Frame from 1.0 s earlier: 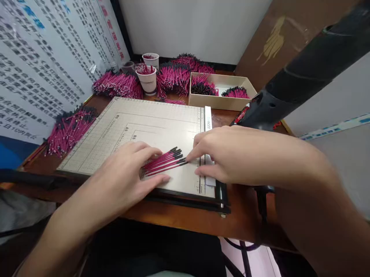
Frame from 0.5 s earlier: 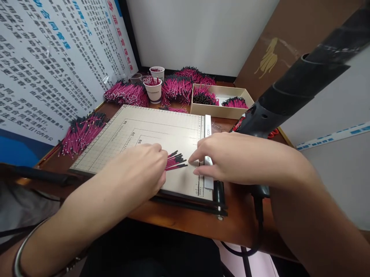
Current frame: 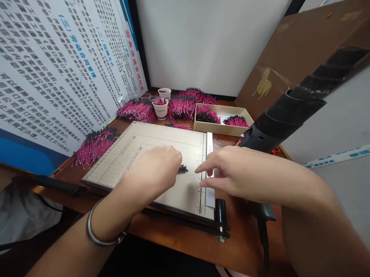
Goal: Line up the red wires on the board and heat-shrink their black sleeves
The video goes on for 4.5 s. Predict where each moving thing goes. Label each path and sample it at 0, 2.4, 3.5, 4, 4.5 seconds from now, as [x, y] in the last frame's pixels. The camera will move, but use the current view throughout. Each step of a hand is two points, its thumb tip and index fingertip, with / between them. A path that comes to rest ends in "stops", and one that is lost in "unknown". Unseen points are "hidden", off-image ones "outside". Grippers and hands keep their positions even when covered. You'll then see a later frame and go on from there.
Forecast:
left hand: [160, 165]/[163, 174] [110, 119]/[108, 124] [109, 145]/[105, 148] [106, 140]/[102, 144] [99, 137]/[95, 140]
right hand: [201, 180]/[199, 180] [195, 183]/[197, 176] [182, 184]/[188, 188] [182, 184]/[189, 185] [182, 184]/[189, 184]

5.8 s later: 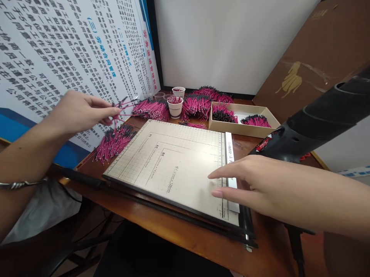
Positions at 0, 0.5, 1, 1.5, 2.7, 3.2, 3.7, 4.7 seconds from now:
bunch of red wires with black sleeves: [120, 109] [199, 139] [205, 150] [205, 155] [205, 161] [205, 161] [205, 161] [213, 162]
left hand: [124, 112]/[119, 115] [199, 134]/[192, 140] [200, 150]/[199, 152] [199, 155]/[204, 158] [208, 150]/[205, 155] [204, 148]/[204, 152] [110, 124]/[101, 131] [206, 161]/[202, 162]
right hand: [209, 185]/[212, 184] [221, 171]/[217, 167] [225, 166]/[223, 164] [227, 163]/[227, 169] [224, 149]/[226, 158] [226, 148]/[226, 158] [220, 148]/[218, 142] [233, 163]/[231, 169]

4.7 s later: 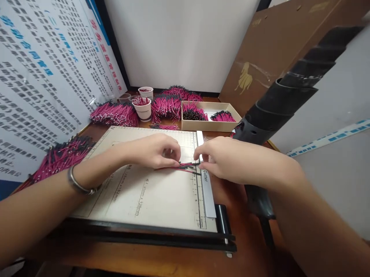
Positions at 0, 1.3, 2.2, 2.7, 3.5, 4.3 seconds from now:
left hand: [178, 165]/[175, 167] [179, 157]/[178, 163] [181, 159]/[177, 165] [179, 156]/[179, 162] [182, 166]/[179, 167] [187, 169]/[180, 166]
right hand: [205, 163]/[204, 169] [201, 159]/[197, 166] stops

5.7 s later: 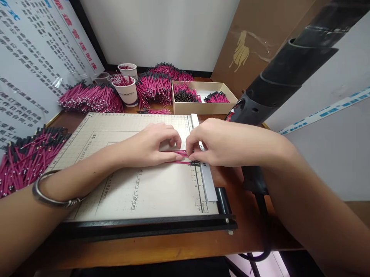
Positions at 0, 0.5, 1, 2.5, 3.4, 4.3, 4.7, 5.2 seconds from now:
left hand: [186, 158]/[178, 153] [180, 149]/[177, 152] [184, 147]/[178, 151] [184, 160]/[179, 159] [182, 165]/[177, 158] [185, 161]/[188, 138] [185, 163]/[189, 143] [184, 165]/[187, 143]
right hand: [197, 153]/[195, 162] [195, 144]/[186, 152] [199, 143]/[195, 149] [205, 156]/[205, 157] [208, 151]/[205, 160] [201, 154]/[211, 167] [208, 158]/[192, 163] [206, 168]/[205, 174]

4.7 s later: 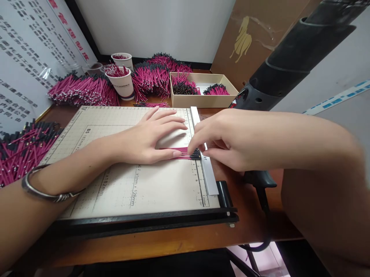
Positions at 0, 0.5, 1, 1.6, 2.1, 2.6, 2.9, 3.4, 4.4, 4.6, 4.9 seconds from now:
left hand: [185, 157]/[188, 136] [184, 159]/[187, 136] [184, 158]/[187, 136] [185, 154]/[187, 136] [185, 155]/[186, 135] [183, 149]/[185, 135] [183, 149]/[185, 135] [182, 144]/[185, 135] [185, 159]/[187, 135] [185, 160]/[187, 136] [185, 164]/[189, 137]
right hand: [209, 151]/[192, 157] [207, 161]/[206, 168] [205, 161]/[204, 166] [204, 157]/[200, 162] [212, 153]/[204, 161] [219, 150]/[205, 158] [221, 146]/[206, 156] [220, 146]/[201, 154] [198, 153]/[191, 144] [197, 153]/[190, 143] [202, 157]/[195, 145]

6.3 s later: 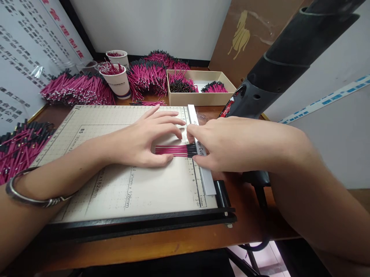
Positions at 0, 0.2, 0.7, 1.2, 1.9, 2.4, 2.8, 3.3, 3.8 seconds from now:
bunch of red wires with black sleeves: [176, 150] [176, 150] [172, 152] [177, 150] [180, 154] [180, 155] [181, 155] [178, 154] [167, 157]
left hand: [173, 157]/[180, 144] [173, 156]/[172, 149] [174, 155]/[174, 145] [177, 156]/[176, 150] [182, 156]/[176, 152] [182, 155]/[175, 152] [184, 159]/[175, 152] [183, 161]/[173, 152] [177, 138]/[171, 142]
right hand: [200, 154]/[202, 151] [195, 156]/[200, 150] [152, 210]/[178, 141] [190, 159]/[189, 139] [193, 153]/[190, 152] [194, 154]/[193, 157] [194, 157]/[191, 146] [195, 160]/[192, 146] [139, 189]/[173, 137]

